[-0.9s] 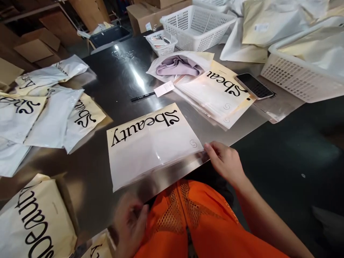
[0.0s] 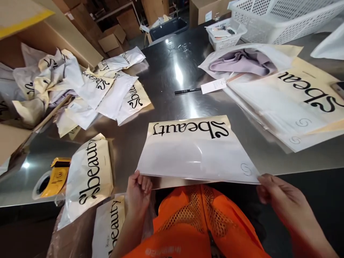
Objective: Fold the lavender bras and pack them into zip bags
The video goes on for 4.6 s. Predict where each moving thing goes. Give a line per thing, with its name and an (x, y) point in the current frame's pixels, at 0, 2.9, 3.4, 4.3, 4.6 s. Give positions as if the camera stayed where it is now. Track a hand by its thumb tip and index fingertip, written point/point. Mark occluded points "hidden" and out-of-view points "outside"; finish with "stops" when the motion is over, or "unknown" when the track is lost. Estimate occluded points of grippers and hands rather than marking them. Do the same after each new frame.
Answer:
white and cream Sbeauty zip bag: (133, 102) (133, 102) (129, 98) (177, 137) (176, 139)
right hand: (258, 173)/(263, 187) (308, 26)/(331, 27) (216, 152)/(216, 142) (224, 156)/(225, 155) (229, 153)/(234, 149)

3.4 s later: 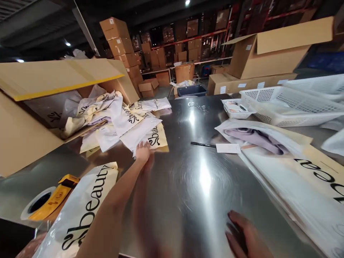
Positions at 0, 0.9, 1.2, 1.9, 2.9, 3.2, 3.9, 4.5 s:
white and cream Sbeauty zip bag: (152, 138) (188, 195) (186, 196) (200, 201) (195, 210) (195, 213) (196, 191) (232, 233)
left hand: (150, 147)/(150, 143) outside/(227, 233) (186, 248)/(187, 247) (165, 243)/outside (151, 245)/outside (149, 242)/outside (152, 104)/(180, 113) outside
right hand: (230, 232)/(230, 217) (241, 244)/(242, 240) (247, 240)/(253, 236) (165, 239)/outside (218, 248)/outside outside outside outside

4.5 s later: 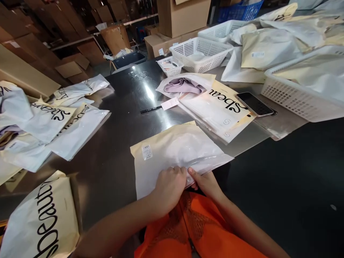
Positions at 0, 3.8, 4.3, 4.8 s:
white and cream Sbeauty zip bag: (177, 156) (173, 149) (166, 153) (157, 163)
lavender bra: hidden (169, 162) (166, 150) (161, 129)
left hand: (182, 177)/(184, 180) (141, 162)/(136, 155) (132, 169)/(125, 159) (132, 175)/(124, 165)
right hand: (189, 168)/(192, 180) (170, 170)/(158, 167) unknown

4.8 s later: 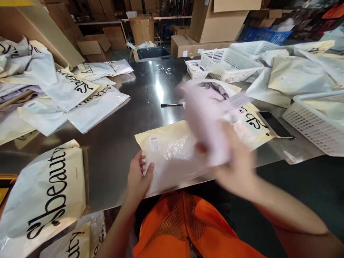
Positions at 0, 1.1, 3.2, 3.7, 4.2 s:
white and cream Sbeauty zip bag: (175, 156) (174, 146) stops
lavender bra: (210, 122) (180, 153) (172, 159) (180, 150) (171, 155)
left hand: (150, 161)/(140, 151) (153, 151)/(154, 152) unknown
right hand: (181, 168)/(179, 137) (212, 162)/(207, 161) (262, 159)/(266, 158) (275, 138)/(273, 132) (197, 156)/(194, 137)

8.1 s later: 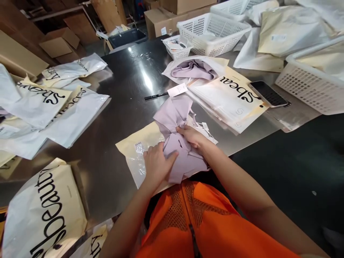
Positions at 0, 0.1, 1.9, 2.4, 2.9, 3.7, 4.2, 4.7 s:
white and cream Sbeauty zip bag: (148, 154) (148, 154) (164, 149) (169, 147) (162, 146) (169, 144) (184, 139) (183, 138)
lavender bra: (178, 140) (178, 140) (247, 142) (229, 163) (212, 182) hidden hidden (179, 148)
left hand: (175, 152)/(164, 145) (172, 150)/(165, 143) (169, 181)/(170, 173) (170, 168)/(166, 174) (170, 157)/(169, 169) (180, 173)/(182, 179) (183, 158)/(181, 169) (156, 134)/(150, 148)
right hand: (172, 125)/(174, 132) (173, 126)/(175, 133) (243, 151)/(240, 158) unknown

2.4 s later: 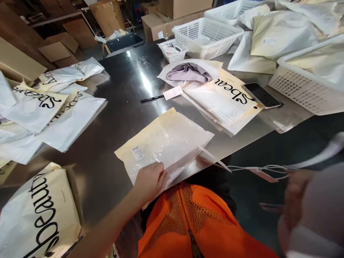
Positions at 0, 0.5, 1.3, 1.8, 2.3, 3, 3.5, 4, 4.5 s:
white and cream Sbeauty zip bag: (164, 149) (156, 148) (162, 146) (177, 141) (176, 140) (170, 145) (169, 147) (166, 158) (173, 156)
lavender bra: (222, 164) (206, 183) hidden hidden (172, 150) (173, 155) (176, 158) hidden hidden
left hand: (165, 170)/(161, 177) (164, 160)/(163, 171) (173, 175)/(176, 182) (176, 160)/(175, 171) (149, 136)/(143, 150) (140, 182)/(141, 198) (150, 192)/(146, 210) (159, 209)/(154, 231) (165, 208)/(162, 231)

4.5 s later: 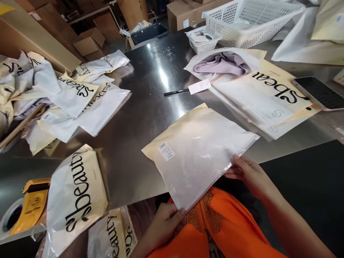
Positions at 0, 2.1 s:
left hand: (187, 206)/(182, 227) (146, 121)/(144, 118)
right hand: (228, 157)/(227, 158) (278, 9)/(269, 17)

